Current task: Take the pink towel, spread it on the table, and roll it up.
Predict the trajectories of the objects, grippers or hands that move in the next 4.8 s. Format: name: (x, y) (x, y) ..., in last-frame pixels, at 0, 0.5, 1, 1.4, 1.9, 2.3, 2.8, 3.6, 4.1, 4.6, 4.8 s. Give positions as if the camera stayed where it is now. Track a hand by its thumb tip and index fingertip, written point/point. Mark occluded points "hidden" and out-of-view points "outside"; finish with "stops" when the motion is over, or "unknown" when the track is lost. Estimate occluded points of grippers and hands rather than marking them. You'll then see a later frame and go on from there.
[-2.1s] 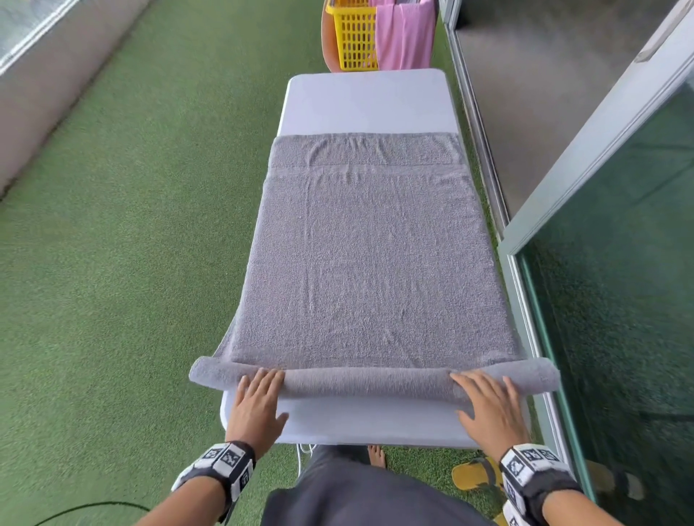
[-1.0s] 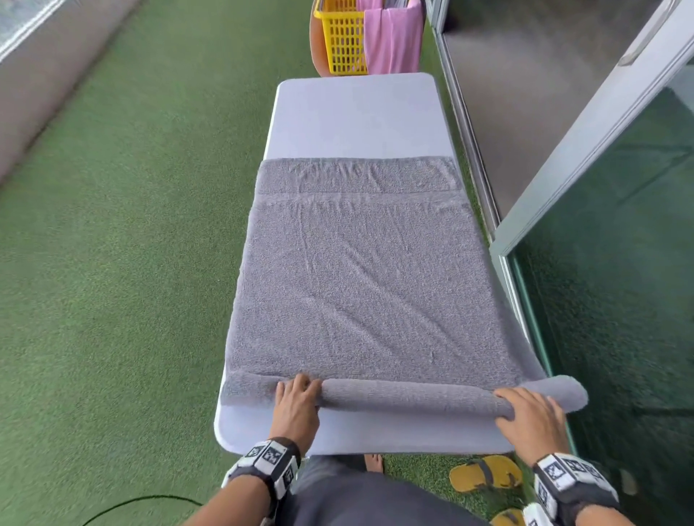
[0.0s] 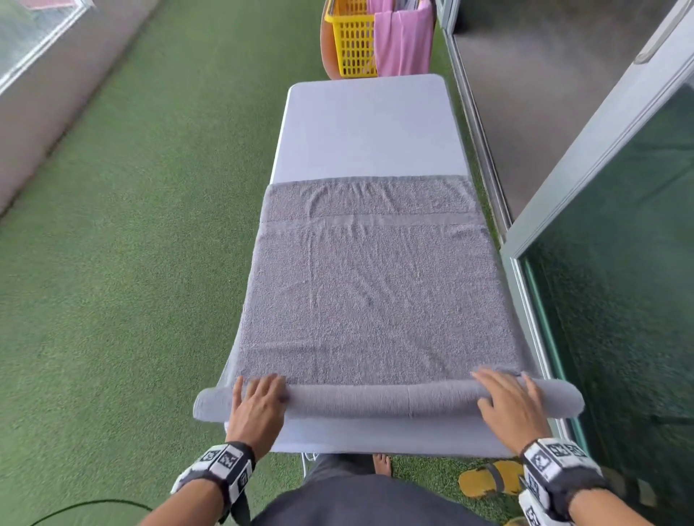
grey towel: (382, 304) (379, 302) (379, 298) (380, 310) (385, 313) (381, 330) (384, 330) (379, 326) (376, 344) (388, 384) (388, 389)
left hand: (279, 399)/(285, 389) (273, 390)/(281, 374) (279, 370)/(280, 352) (284, 388)/(287, 373) (304, 406)/(308, 384) (284, 405)/(285, 399) (289, 402)/(286, 389) (296, 376)/(276, 344) (282, 367)/(277, 342) (294, 438)/(297, 406) (290, 439)/(292, 409)
right hand: (478, 392)/(469, 368) (478, 379)/(472, 360) (476, 362)/(468, 346) (472, 382)/(465, 363) (506, 406)/(495, 372) (485, 409)/(472, 383) (473, 405)/(468, 376) (458, 368)/(462, 338) (464, 359)/(460, 335) (499, 437)/(485, 399) (486, 432)/(476, 397)

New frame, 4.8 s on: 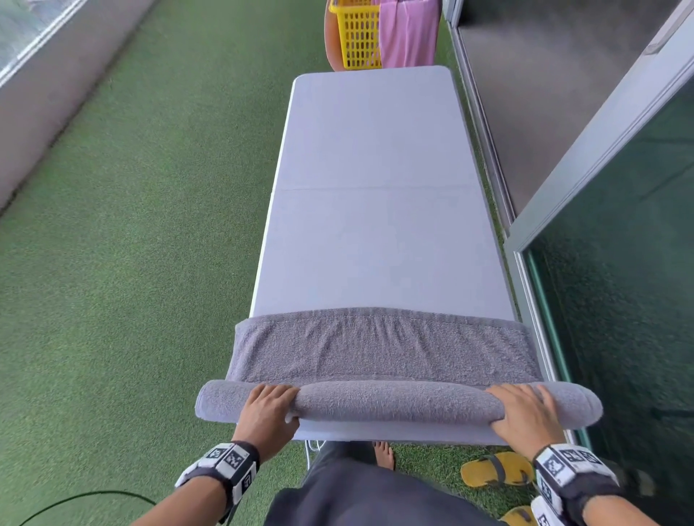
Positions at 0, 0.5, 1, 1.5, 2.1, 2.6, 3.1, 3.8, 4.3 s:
grey towel: (395, 377) (394, 380) (394, 371) (393, 349) (393, 360) (391, 350) (388, 304) (398, 335) (398, 323)
left hand: (298, 426)/(300, 397) (303, 426)/(298, 386) (302, 412)/(300, 368) (312, 357)/(301, 323) (340, 383)/(352, 340) (260, 359)/(269, 328) (278, 323)/(270, 295) (389, 370)/(372, 375) (402, 406)/(382, 368)
right hand: (492, 420)/(482, 386) (474, 430)/(470, 382) (462, 413)/(464, 364) (453, 357)/(459, 325) (418, 398)/(411, 345) (499, 367)/(503, 329) (484, 330)/(494, 295) (406, 357)/(438, 328) (375, 345)/(434, 309)

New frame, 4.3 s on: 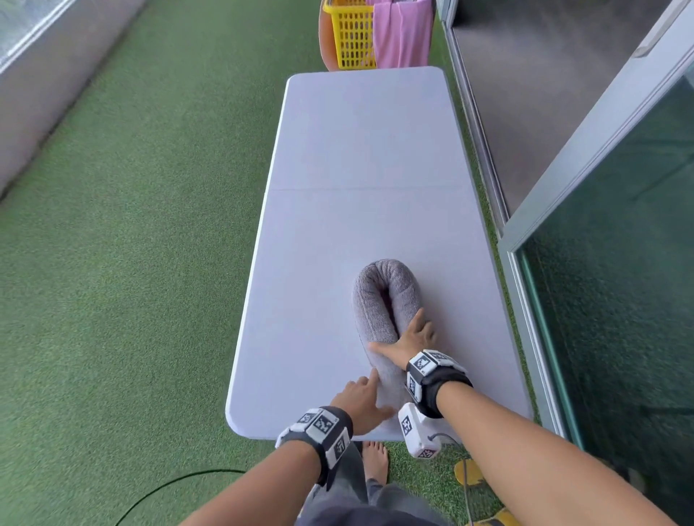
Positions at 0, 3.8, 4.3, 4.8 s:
grey towel: (390, 323) hidden hidden outside

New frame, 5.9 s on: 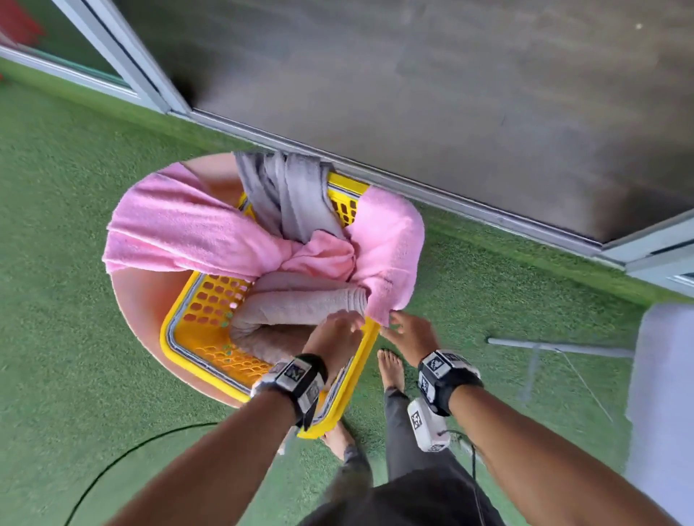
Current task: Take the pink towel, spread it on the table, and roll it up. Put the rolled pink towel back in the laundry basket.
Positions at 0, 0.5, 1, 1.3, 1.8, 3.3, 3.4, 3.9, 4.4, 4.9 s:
pink towel: (385, 249) (387, 268) (429, 301) (454, 273) (534, 318) (426, 338) (434, 339) (516, 361) (562, 347) (532, 328)
left hand: (356, 330)/(364, 326) (386, 311)/(383, 293) (398, 286)/(392, 289) outside/(683, 214) (603, 272)/(535, 283) (384, 292)/(385, 288) (395, 294)/(399, 296) (555, 311)/(566, 290) outside outside
right hand: (380, 329)/(385, 321) (412, 299)/(417, 310) (562, 252)/(548, 264) (588, 279)/(575, 243) outside (530, 388)/(540, 419) (551, 389)/(555, 423) outside/(665, 418) outside outside

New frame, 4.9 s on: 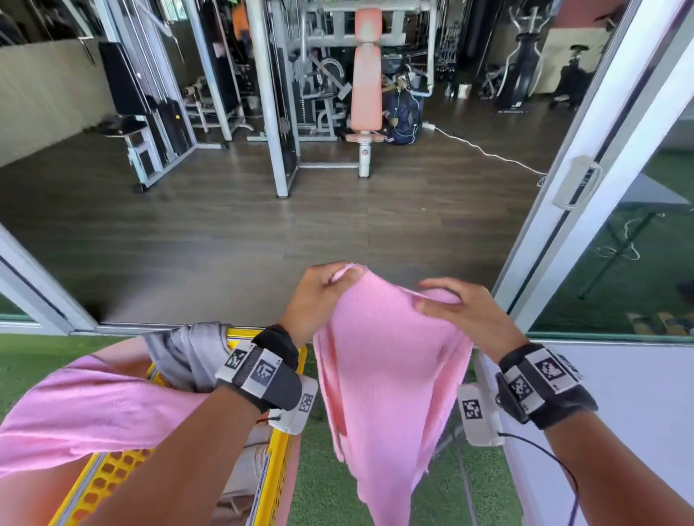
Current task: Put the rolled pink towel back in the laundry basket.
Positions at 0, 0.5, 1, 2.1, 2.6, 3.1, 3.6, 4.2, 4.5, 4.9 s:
pink towel: (388, 385) (353, 401) (375, 400) (345, 381) (348, 393) (350, 377) (340, 379) (357, 390) (354, 396) (353, 403)
left hand: (362, 267)/(351, 289) (382, 266)/(366, 283) (379, 273)/(369, 288) (336, 236)/(337, 250) (354, 231)/(345, 266) (334, 233)/(339, 255) (324, 221)/(316, 245) (356, 261)/(366, 279) (352, 276)/(368, 293) (354, 287)/(361, 307)
right hand: (415, 308)/(415, 290) (400, 296)/(396, 315) (385, 271)/(392, 291) (372, 295)/(378, 316) (360, 269)/(380, 296) (354, 272)/(372, 295) (353, 278)/(382, 301) (358, 245)/(376, 274) (352, 265)/(366, 292) (366, 271)/(382, 295)

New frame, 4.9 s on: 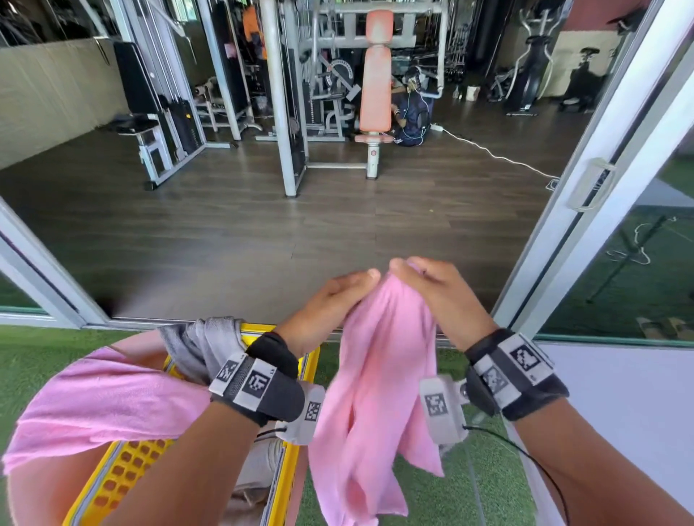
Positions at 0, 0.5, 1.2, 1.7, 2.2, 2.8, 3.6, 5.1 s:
pink towel: (380, 393) (380, 387) (377, 382) (373, 376) (359, 376) (370, 376) (380, 389) (398, 406)
left hand: (381, 280)/(387, 300) (370, 269)/(379, 280) (385, 291)/(396, 307) (361, 260)/(366, 281) (344, 245)/(347, 260) (376, 283)/(392, 296) (367, 250)/(383, 268) (404, 320)/(381, 327)
right hand: (393, 264)/(408, 288) (383, 264)/(407, 289) (384, 244)/(403, 277) (374, 277)/(402, 299) (361, 319)/(402, 333) (384, 242)/(416, 274) (379, 260)/(377, 259) (419, 330)/(428, 356)

